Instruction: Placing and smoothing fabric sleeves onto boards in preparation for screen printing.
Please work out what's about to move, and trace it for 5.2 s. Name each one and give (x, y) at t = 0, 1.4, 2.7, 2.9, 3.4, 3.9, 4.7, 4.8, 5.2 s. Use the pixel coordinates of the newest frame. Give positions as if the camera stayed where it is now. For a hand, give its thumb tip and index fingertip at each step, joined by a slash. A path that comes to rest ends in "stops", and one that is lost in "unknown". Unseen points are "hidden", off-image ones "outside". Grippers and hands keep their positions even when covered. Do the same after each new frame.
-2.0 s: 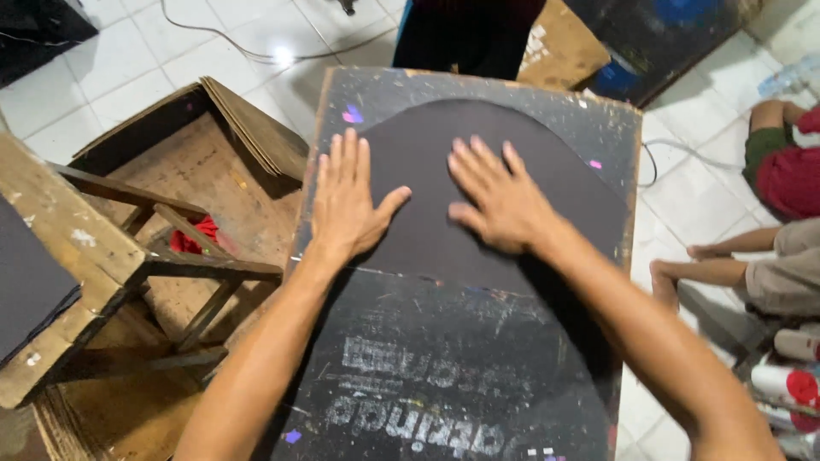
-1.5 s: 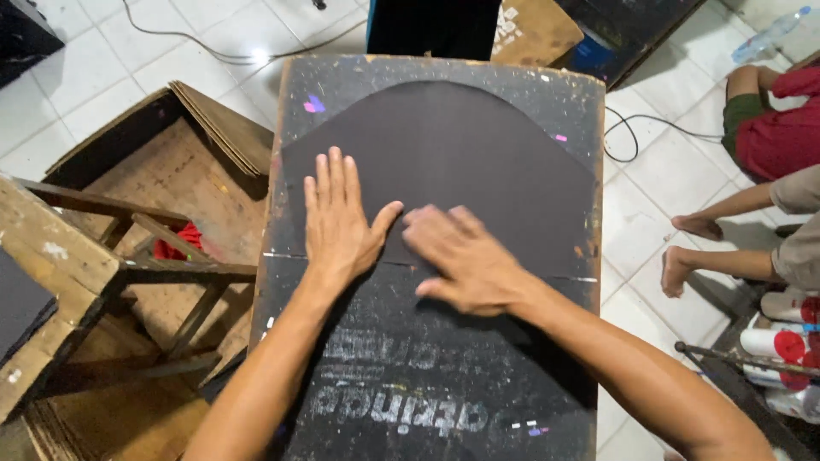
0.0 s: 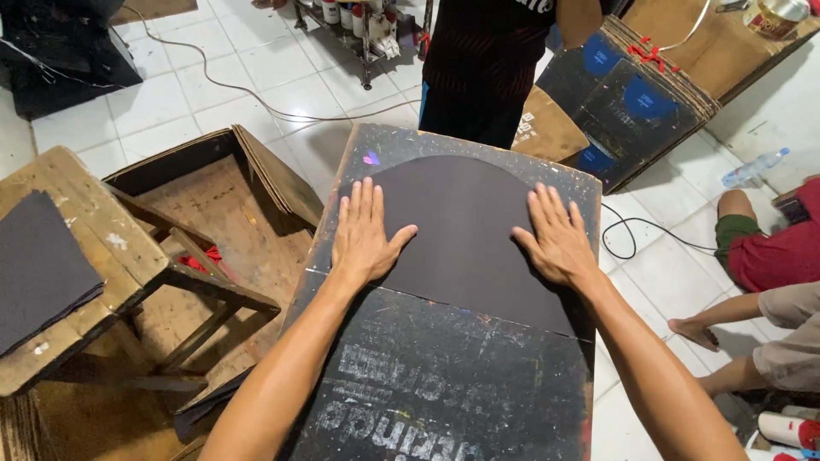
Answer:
dark gray fabric sleeve: (38, 269) outside outside outside outside (222, 234) (462, 334) (466, 334) (514, 314)
left hand: (417, 230)/(378, 191) (12, 356)/(21, 357) outside outside outside outside (346, 319)/(345, 322) (344, 320)/(346, 321) (312, 231)/(316, 215)
right hand: (511, 227)/(529, 195) (64, 388)/(42, 341) (28, 296)/(8, 266) (57, 257)/(32, 238) (41, 187)/(32, 178) (533, 233)/(533, 227) (569, 389)/(567, 396) (569, 389)/(566, 398) (758, 353)/(765, 352)

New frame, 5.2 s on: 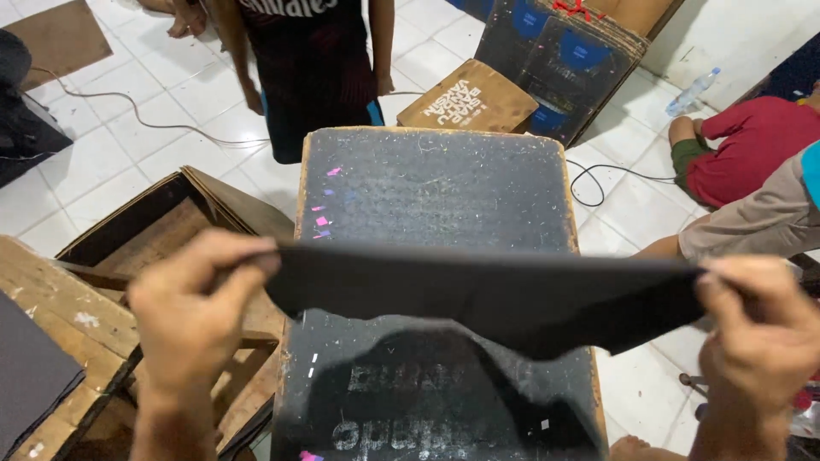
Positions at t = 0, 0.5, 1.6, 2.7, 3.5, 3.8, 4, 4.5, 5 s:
dark gray fabric sleeve: (480, 292) (461, 86) (435, 177) (435, 225) (433, 231) stops
left hand: (270, 260)/(269, 243) (305, 64)/(297, 63) (332, 212)/(331, 194) (318, 288)/(322, 277) (325, 209)/(317, 201) (326, 216)/(313, 217) (317, 215)/(311, 218) (327, 207)/(317, 211) (357, 186)/(346, 190)
right hand: (710, 270)/(715, 268) (639, 68)/(630, 64) (537, 213)/(540, 202) (555, 288)/(551, 282) (541, 222)/(547, 208) (548, 224)/(559, 203) (552, 222)/(560, 219) (551, 215)/(555, 212) (545, 204)/(550, 212)

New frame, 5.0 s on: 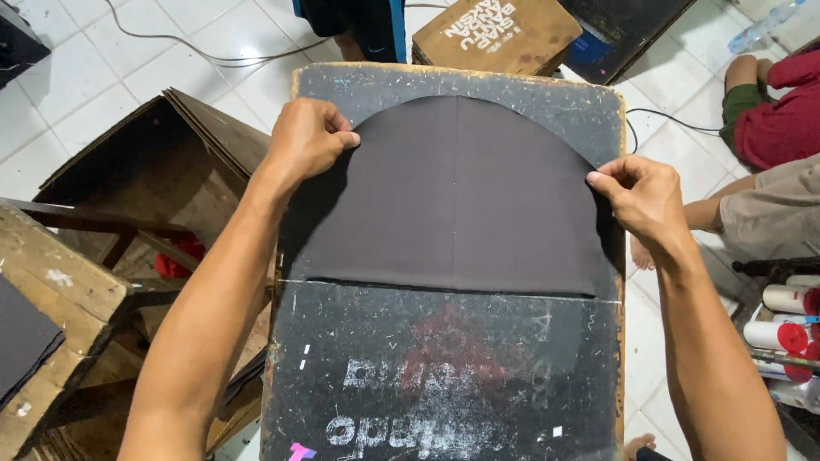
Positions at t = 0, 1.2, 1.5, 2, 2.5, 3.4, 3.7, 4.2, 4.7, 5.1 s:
left hand: (360, 138)/(346, 143) (512, 305)/(520, 284) (515, 312)/(525, 290) (524, 295)/(530, 284) (529, 292)/(531, 285) (537, 288)/(534, 287) (528, 291)/(531, 288) (315, 274)/(323, 271) (315, 279)/(320, 276) (312, 274)/(316, 277)
right hand: (592, 175)/(596, 186) (609, 190)/(615, 176) (608, 189)/(621, 176) (577, 296)/(572, 282) (579, 295)/(575, 288) (585, 292)/(574, 287) (579, 295)/(572, 290) (409, 288)/(403, 279) (381, 291)/(372, 273) (362, 278)/(363, 281)

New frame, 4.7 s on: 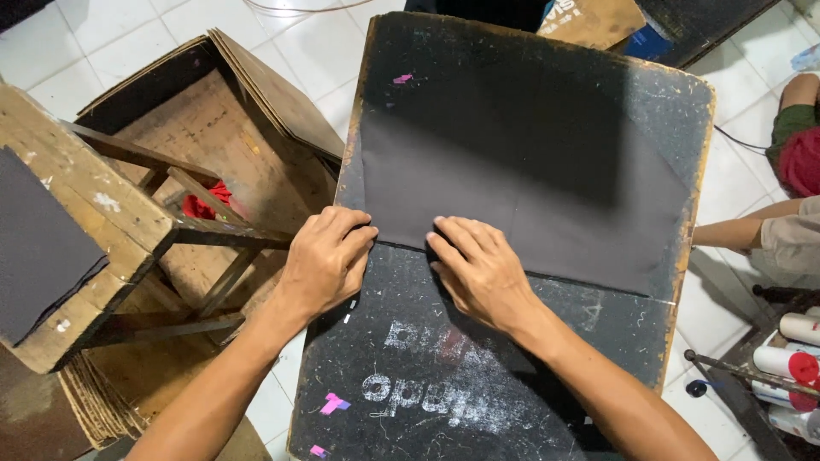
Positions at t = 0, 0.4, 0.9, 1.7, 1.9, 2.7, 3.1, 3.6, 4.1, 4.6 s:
left hand: (368, 238)/(373, 236) (368, 233)/(370, 236) (559, 231)/(545, 159) (501, 209)/(470, 143) (479, 192)/(434, 128) (479, 165)/(444, 100) (466, 150)/(420, 103) (502, 160)/(470, 96) (539, 227)/(513, 162) (456, 167)/(404, 112)
right hand: (434, 260)/(429, 240) (416, 244)/(417, 248) (400, 308)/(403, 290) (501, 275)/(506, 224) (576, 273)/(575, 227) (633, 198)/(661, 146) (459, 299)/(445, 234) (532, 171)/(545, 111) (540, 310)/(533, 246) (540, 159)/(560, 105)

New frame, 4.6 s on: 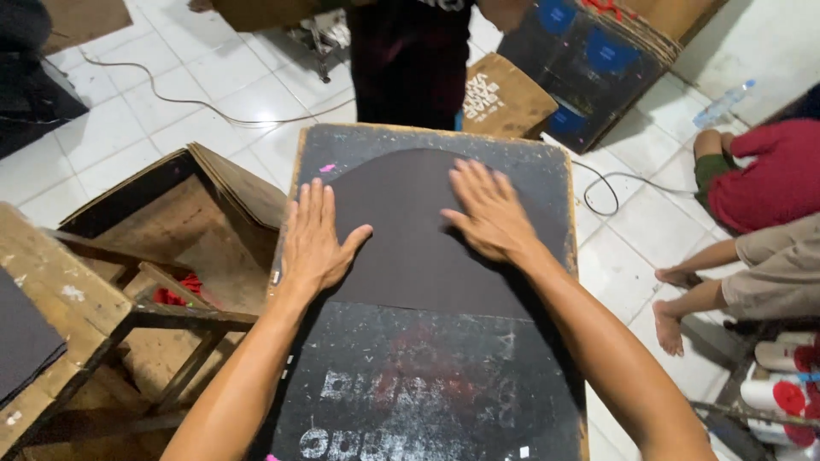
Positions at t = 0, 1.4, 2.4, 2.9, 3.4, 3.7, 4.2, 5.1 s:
dark gray fabric sleeve: (26, 338) outside outside outside outside (148, 397) (414, 247) (419, 165)
left hand: (371, 228)/(328, 190) (1, 416)/outside outside unknown
right hand: (443, 215)/(452, 173) outside outside outside (155, 309)/(141, 296) (538, 351)/(539, 334) (586, 155)/(589, 145) (530, 211)/(538, 195)

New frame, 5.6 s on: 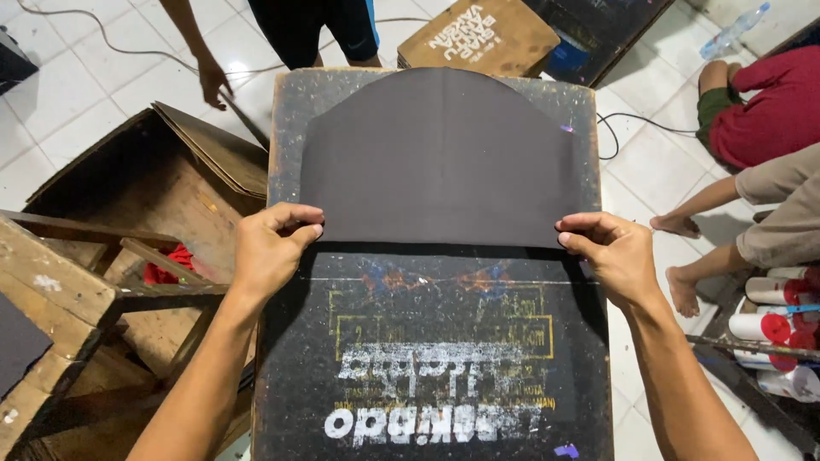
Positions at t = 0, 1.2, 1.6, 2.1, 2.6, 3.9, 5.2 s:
dark gray fabric sleeve: (442, 163) (443, 193) (444, 191) (444, 190) (443, 195) (437, 192) (441, 200)
left hand: (317, 230)/(321, 212) (329, 165)/(316, 142) (331, 173)/(321, 146) (300, 170)/(293, 170) (294, 172)/(293, 170) (289, 239)/(289, 226) (472, 97)/(475, 101)
right hand: (560, 237)/(566, 215) (563, 177)/(573, 152) (574, 185)/(591, 173) (621, 169)/(631, 156) (333, 288)/(327, 272) (511, 287)/(510, 269) (575, 284)/(567, 276)

